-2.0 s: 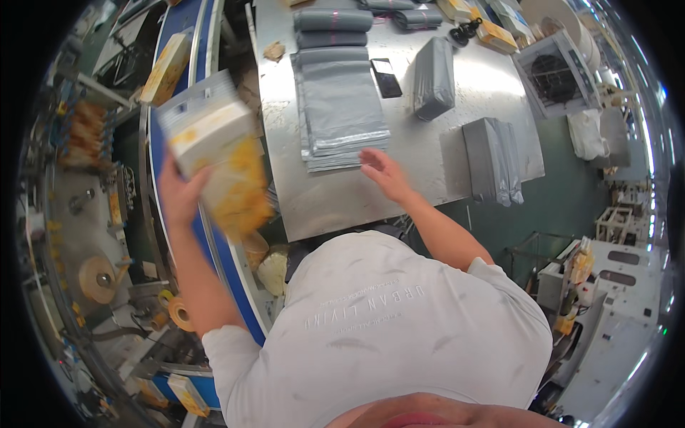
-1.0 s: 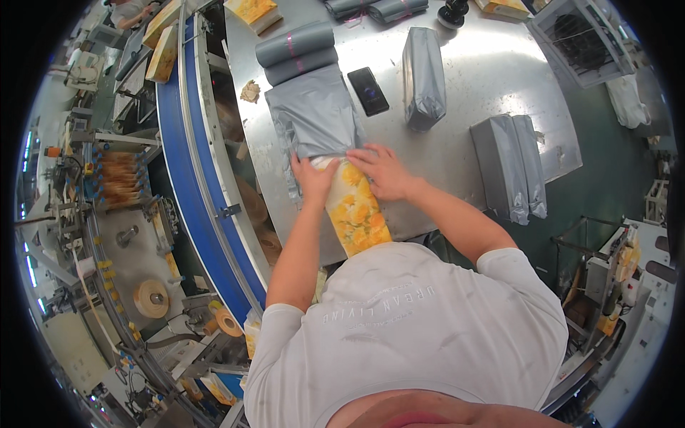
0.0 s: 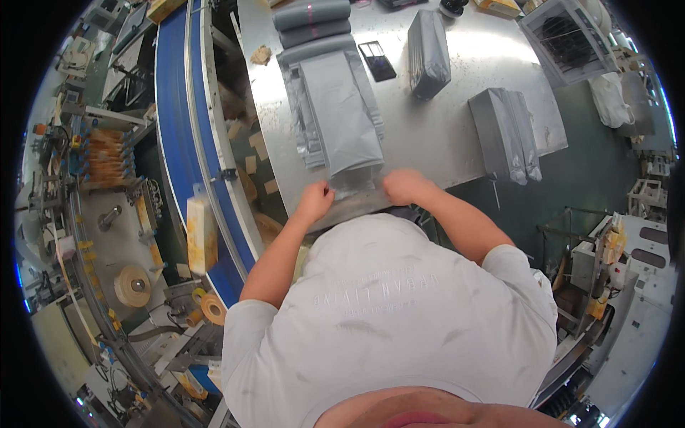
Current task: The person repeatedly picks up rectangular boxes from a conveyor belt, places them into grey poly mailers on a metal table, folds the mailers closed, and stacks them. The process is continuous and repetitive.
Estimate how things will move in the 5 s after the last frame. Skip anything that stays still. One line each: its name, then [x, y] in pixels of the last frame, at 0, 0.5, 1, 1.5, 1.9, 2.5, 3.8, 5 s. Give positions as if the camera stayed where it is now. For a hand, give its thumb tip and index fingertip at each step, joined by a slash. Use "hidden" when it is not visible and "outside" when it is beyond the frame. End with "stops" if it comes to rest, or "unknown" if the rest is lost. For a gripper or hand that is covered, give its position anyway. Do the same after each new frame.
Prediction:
yellow floral tissue box: hidden hidden hidden hidden hidden hidden [207, 179] [357, 168]
grey poly mailer: [340, 116] [345, 116] [341, 121] [343, 106] [338, 102] [479, 133] [485, 139] [485, 139]
grey poly mailer: hidden hidden hidden hidden hidden [334, 97] [334, 97] [324, 75]
left hand: [333, 193]/[328, 192] [333, 191]/[334, 190] [333, 191]/[339, 184] [324, 162]/[319, 164] [342, 154]/[325, 141] [358, 201]/[359, 191] [199, 192]/[188, 190] [333, 118]/[313, 115]
right hand: [389, 196]/[388, 192] [342, 196]/[343, 193] [435, 204]/[428, 193] [384, 140]/[385, 144] [357, 139]/[370, 122] [491, 174]/[503, 160] [383, 190]/[383, 175] [379, 146]/[360, 125]

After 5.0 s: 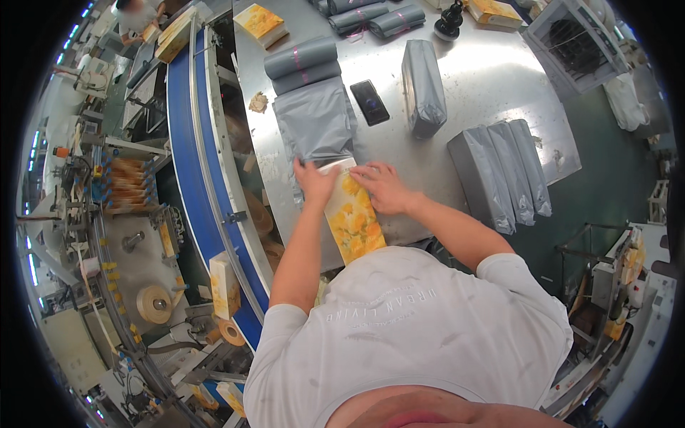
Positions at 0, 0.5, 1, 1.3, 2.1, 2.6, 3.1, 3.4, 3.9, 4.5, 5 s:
yellow floral tissue box: hidden hidden hidden hidden hidden hidden hidden hidden [248, 361] [235, 324] [235, 255]
grey poly mailer: [318, 123] [329, 131] [353, 162] [350, 158] [345, 168] [349, 150] [358, 155] [450, 184] [467, 188] stops
left hand: [331, 165]/[312, 161] [321, 180]/[318, 177] [331, 223]/[330, 220] [335, 234]/[333, 235] [329, 234]/[335, 230] [328, 197]/[323, 202] [362, 217]/[354, 195] [369, 238]/[372, 230] [304, 247]/[301, 239] [254, 317]/[239, 306] [290, 214]/[259, 177]
right hand: [373, 193]/[353, 174] [370, 182]/[373, 181] [393, 222]/[395, 221] [347, 234]/[344, 224] [426, 248]/[417, 233] [388, 184]/[392, 190] [377, 186]/[388, 173] [463, 233]/[476, 219] [429, 212]/[440, 192] [422, 214]/[429, 194] [343, 220]/[343, 189]

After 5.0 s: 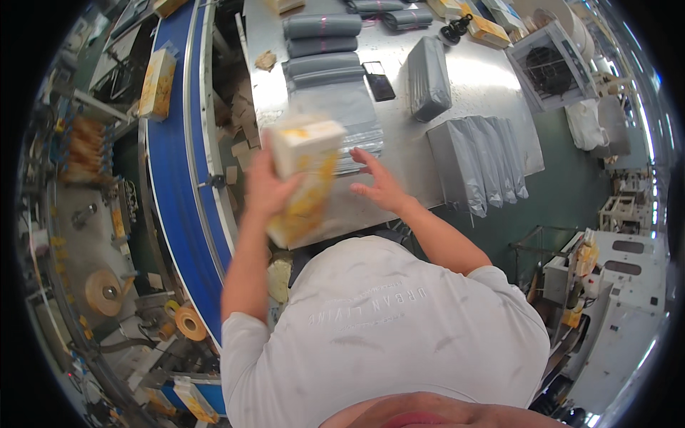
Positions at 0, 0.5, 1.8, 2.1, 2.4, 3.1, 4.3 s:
yellow floral tissue box: [304, 182] [389, 158] hidden hidden hidden hidden hidden
grey poly mailer: [340, 116] [333, 107] [347, 169] [345, 139] [344, 137] [343, 135] [417, 147]
left hand: [300, 174]/[268, 130] [330, 133]/[312, 116] [331, 225]/[327, 224] [328, 207]/[319, 206] [327, 216]/[326, 214] [329, 206]/[334, 202] [373, 210]/[374, 192]
right hand: [354, 184]/[356, 153] [366, 141]/[359, 124] [381, 227]/[381, 225] [364, 220]/[363, 216] [331, 214]/[330, 208] [403, 198]/[390, 189] [424, 193]/[442, 173]

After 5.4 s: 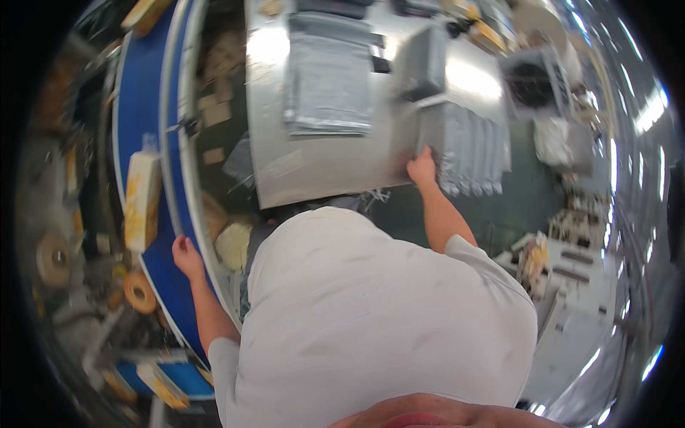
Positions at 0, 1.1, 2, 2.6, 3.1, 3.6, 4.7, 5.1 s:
yellow floral tissue box: hidden hidden hidden hidden [204, 370] [195, 355] [299, 131] [378, 150]
grey poly mailer: [469, 151] [460, 155] [482, 160] stops
grey poly mailer: [455, 149] [447, 151] [469, 159] stops
grey poly mailer: [436, 144] [422, 147] [450, 157] stops
left hand: [188, 238]/[183, 234] [424, 166]/[406, 143] [385, 181]/[384, 175] [334, 184]/[335, 177] [181, 241]/[167, 236] [208, 333]/[192, 337] [212, 129]/[205, 100] [323, 117]/[305, 94]
right hand: [412, 162]/[423, 146] [486, 166]/[485, 161] [479, 212]/[479, 214] [416, 205]/[413, 203] [413, 156]/[427, 151] [379, 169]/[386, 152] [345, 153]/[353, 121] [351, 152]/[352, 136]

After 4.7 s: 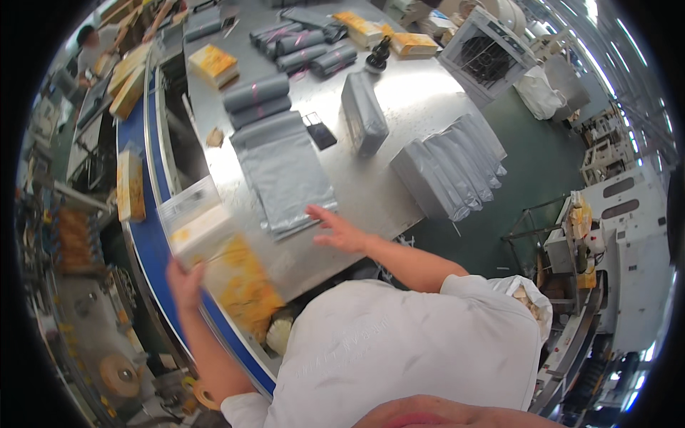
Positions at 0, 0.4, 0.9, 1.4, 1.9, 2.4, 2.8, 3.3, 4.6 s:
yellow floral tissue box: [225, 265] [329, 229] [322, 232] [330, 234] [328, 242] [327, 242] hidden hidden hidden
grey poly mailer: [287, 180] [287, 180] [287, 176] [286, 160] [281, 174] [301, 176] [296, 185] [299, 185] [285, 178]
left hand: [202, 264]/[189, 244] [294, 212]/[273, 198] [282, 225]/[278, 214] [308, 217]/[300, 196] [306, 236]/[290, 217] [294, 243]/[290, 244] [298, 258]/[294, 262] [300, 260]/[299, 259] [275, 220]/[274, 226]
right hand: [317, 238]/[313, 207] [329, 231]/[326, 216] [334, 211]/[327, 198] [324, 202]/[311, 183] [329, 203]/[326, 196] [341, 230]/[342, 227] [350, 243]/[351, 241] [304, 257]/[300, 250] [325, 197]/[328, 202]

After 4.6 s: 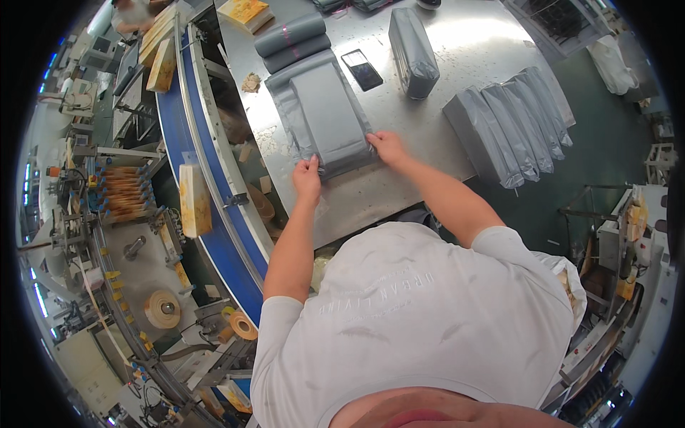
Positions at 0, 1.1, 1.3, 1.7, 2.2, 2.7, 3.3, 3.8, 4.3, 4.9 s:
yellow floral tissue box: hidden hidden hidden [252, 323] [230, 280] [202, 218] [350, 175] [365, 161] [359, 170] hidden
grey poly mailer: [330, 116] [472, 151] [483, 134] [503, 139] stops
grey poly mailer: hidden [329, 113] [329, 113] [329, 113] [329, 113] [329, 113] [327, 98] [321, 89] [313, 106] [360, 165]
left hand: [316, 158]/[315, 165] [373, 209]/[375, 200] [366, 207]/[366, 198] [292, 245]/[288, 242] [250, 290]/[238, 293] [221, 221]/[206, 221] [325, 141]/[303, 130] [342, 137]/[326, 124] [344, 177]/[329, 159] [343, 223]/[341, 221]
right hand: [371, 138]/[374, 144] [429, 180]/[437, 161] [450, 146]/[456, 132] [473, 138]/[484, 129] [438, 165]/[442, 148] [392, 193]/[388, 177] [370, 147]/[364, 133] [371, 140]/[351, 120] [365, 137]/[366, 136] [397, 215]/[399, 214]

